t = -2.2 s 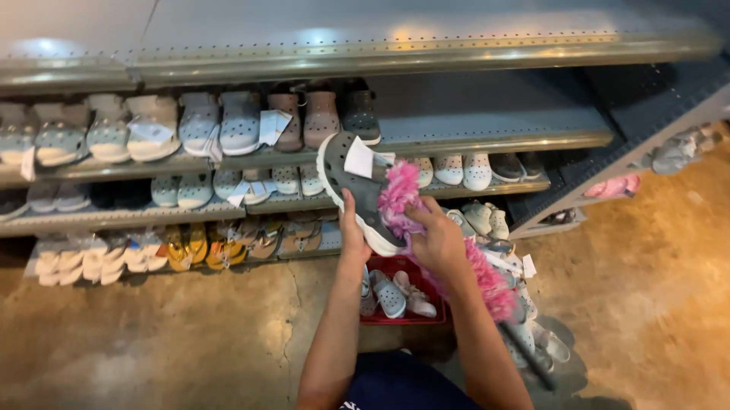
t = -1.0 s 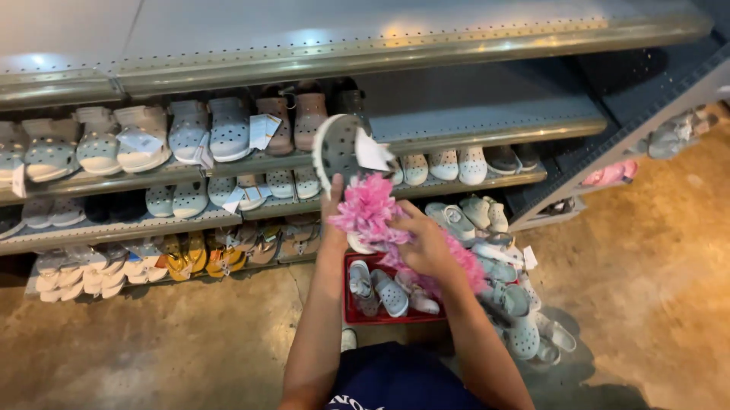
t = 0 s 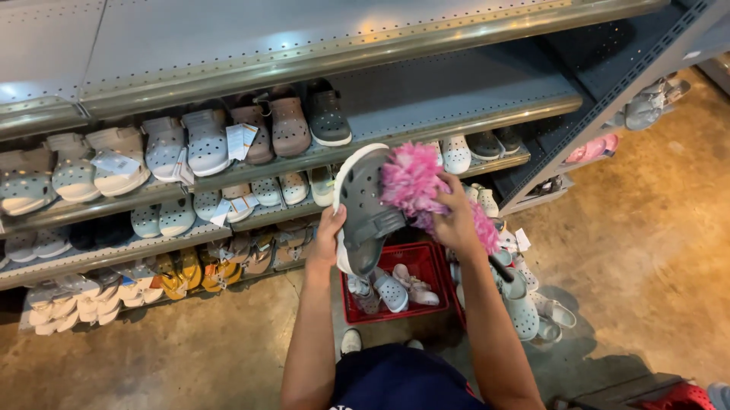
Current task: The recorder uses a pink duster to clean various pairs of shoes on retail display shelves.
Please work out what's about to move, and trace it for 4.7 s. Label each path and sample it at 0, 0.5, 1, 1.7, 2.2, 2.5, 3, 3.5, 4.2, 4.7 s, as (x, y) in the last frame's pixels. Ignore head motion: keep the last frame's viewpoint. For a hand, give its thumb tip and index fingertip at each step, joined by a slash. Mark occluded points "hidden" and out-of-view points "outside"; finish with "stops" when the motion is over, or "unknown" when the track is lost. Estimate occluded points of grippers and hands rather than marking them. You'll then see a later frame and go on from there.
pink fluffy duster: (436, 199) (416, 209) (455, 185) (415, 206) (411, 200) (423, 232) (406, 191) (397, 226) (415, 226) (380, 240)
dark gray clog with white sole: (367, 210) (380, 215) (398, 214) (387, 167) (392, 176) (366, 165) (379, 176) (381, 175) (378, 191) (375, 171)
left hand: (349, 207)/(359, 202) (382, 225)/(379, 199) (369, 209)/(382, 208) (374, 200)/(380, 198) (376, 201)/(383, 200) (351, 196)/(360, 187) (364, 192)/(372, 186) (346, 185)/(367, 178) (363, 197)/(374, 193) (353, 188)/(370, 183)
right hand: (430, 206)/(417, 197) (415, 230)/(390, 219) (421, 209)/(447, 173) (408, 212)/(428, 185) (424, 199)/(424, 178) (429, 227)/(429, 211) (410, 191)/(412, 171) (398, 222)/(406, 196) (422, 209)/(440, 177) (387, 242)/(385, 212)

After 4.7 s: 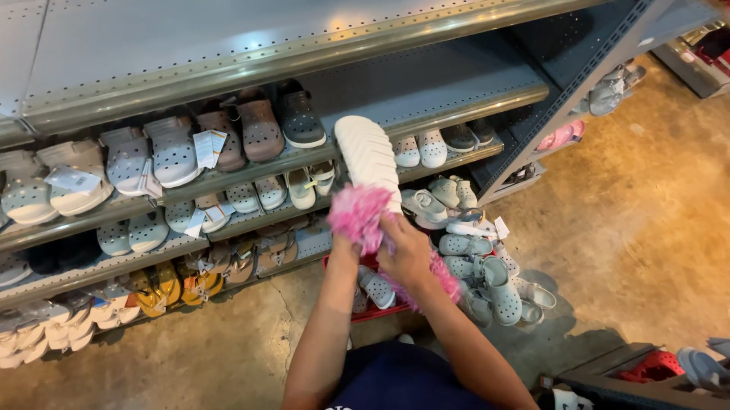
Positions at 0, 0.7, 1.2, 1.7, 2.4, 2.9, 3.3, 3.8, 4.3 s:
pink fluffy duster: (382, 237) (388, 216) (420, 214) (398, 217) (386, 213) (383, 217) (408, 203) (404, 235) (389, 250)
dark gray clog with white sole: (368, 169) (391, 188) (373, 213) (357, 186) (345, 211) (350, 224) (369, 218) (357, 188) (346, 199)
left hand: (348, 186)/(364, 181) (370, 213)/(371, 204) (357, 212)/(372, 205) (373, 197)/(359, 186) (339, 210)/(345, 202) (358, 230)/(348, 208) (344, 221)/(361, 215) (358, 194)/(370, 186) (314, 197)/(344, 181)
right hand: (389, 238)/(386, 207) (379, 202)/(384, 174) (430, 184)/(433, 166) (405, 203)/(406, 175) (378, 198)/(375, 166) (376, 202)/(366, 177) (408, 187)/(405, 166) (375, 220)/(368, 195) (392, 249)/(385, 236)

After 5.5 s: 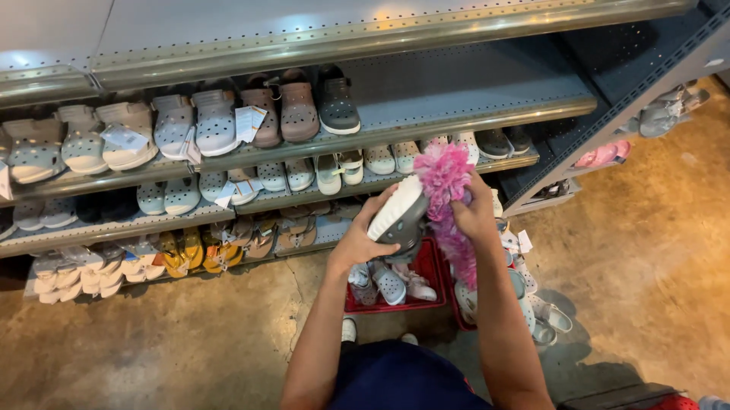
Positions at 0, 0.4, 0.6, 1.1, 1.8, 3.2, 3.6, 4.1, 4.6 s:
pink fluffy duster: (447, 205) (434, 222) (448, 203) (447, 204) (421, 214) (404, 215) (431, 203) (484, 175) (465, 152)
dark gray clog with white sole: (399, 216) (389, 200) (395, 206) (404, 213) (381, 211) (379, 199) (417, 167) (419, 133) (404, 134)
left hand: (399, 248)/(393, 187) (392, 236)/(376, 187) (403, 237)/(387, 178) (404, 214)/(382, 179) (362, 180)/(359, 172) (361, 167)/(372, 164) (408, 144)/(396, 117) (439, 148)/(410, 124) (427, 169)/(395, 133)
right hand: (454, 197)/(448, 177) (423, 220)/(415, 206) (446, 190)/(442, 175) (430, 188)/(435, 169) (402, 207)/(403, 191) (392, 213)/(417, 175) (423, 191)/(437, 157) (467, 171)/(474, 133) (448, 150)/(459, 96)

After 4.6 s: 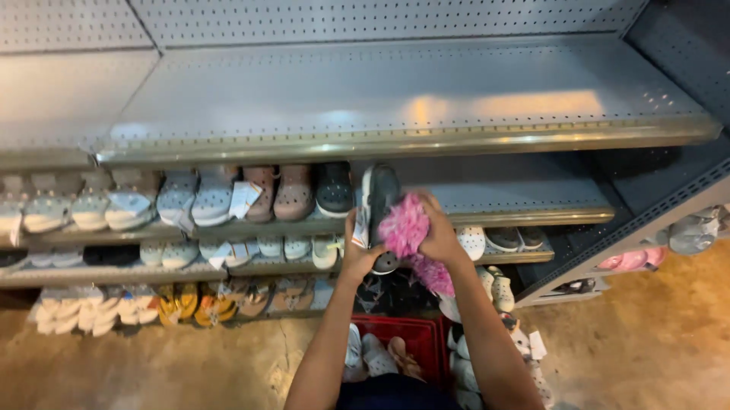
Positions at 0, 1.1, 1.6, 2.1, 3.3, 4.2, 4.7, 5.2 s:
pink fluffy duster: (414, 241) (400, 270) (384, 245) (381, 236) (415, 308) (412, 390) (411, 383) (427, 348)
dark gray clog with white sole: (378, 207) (380, 200) (372, 185) (372, 178) (379, 188) stops
light blue-gray clog: (378, 356) (378, 356) (378, 356) (378, 356) (378, 356) (378, 356) (384, 347) (423, 367)
left hand: (389, 248)/(361, 208) (371, 212)/(355, 206) (372, 211)/(356, 197) (370, 203)/(360, 193) (396, 288)/(395, 269) (386, 358)/(382, 356) (398, 353)/(396, 335) (406, 354)/(411, 360)
right hand: (398, 237)/(412, 188) (381, 249)/(390, 212) (380, 216)/(395, 204) (377, 213)/(393, 201) (390, 285)/(404, 266) (409, 383)/(429, 372) (414, 373)/(424, 363) (424, 361)/(435, 338)

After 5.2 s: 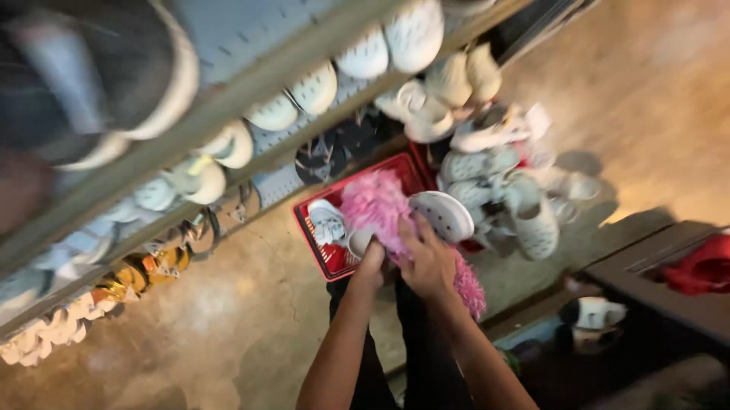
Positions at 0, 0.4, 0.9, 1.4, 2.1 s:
pink fluffy duster: (405, 233) (447, 279) outside (481, 381) (519, 307)
light blue-gray clog: (416, 222) (397, 219) (414, 217) (411, 160) (396, 159)
left hand: (388, 229)/(398, 228) (375, 263)/(396, 245) (318, 329)/(369, 304) (332, 312)/(369, 279) (370, 329)/(365, 270)
right hand: (408, 251)/(410, 216) (439, 319)/(450, 280) outside outside/(524, 386) (508, 332)/(523, 264)

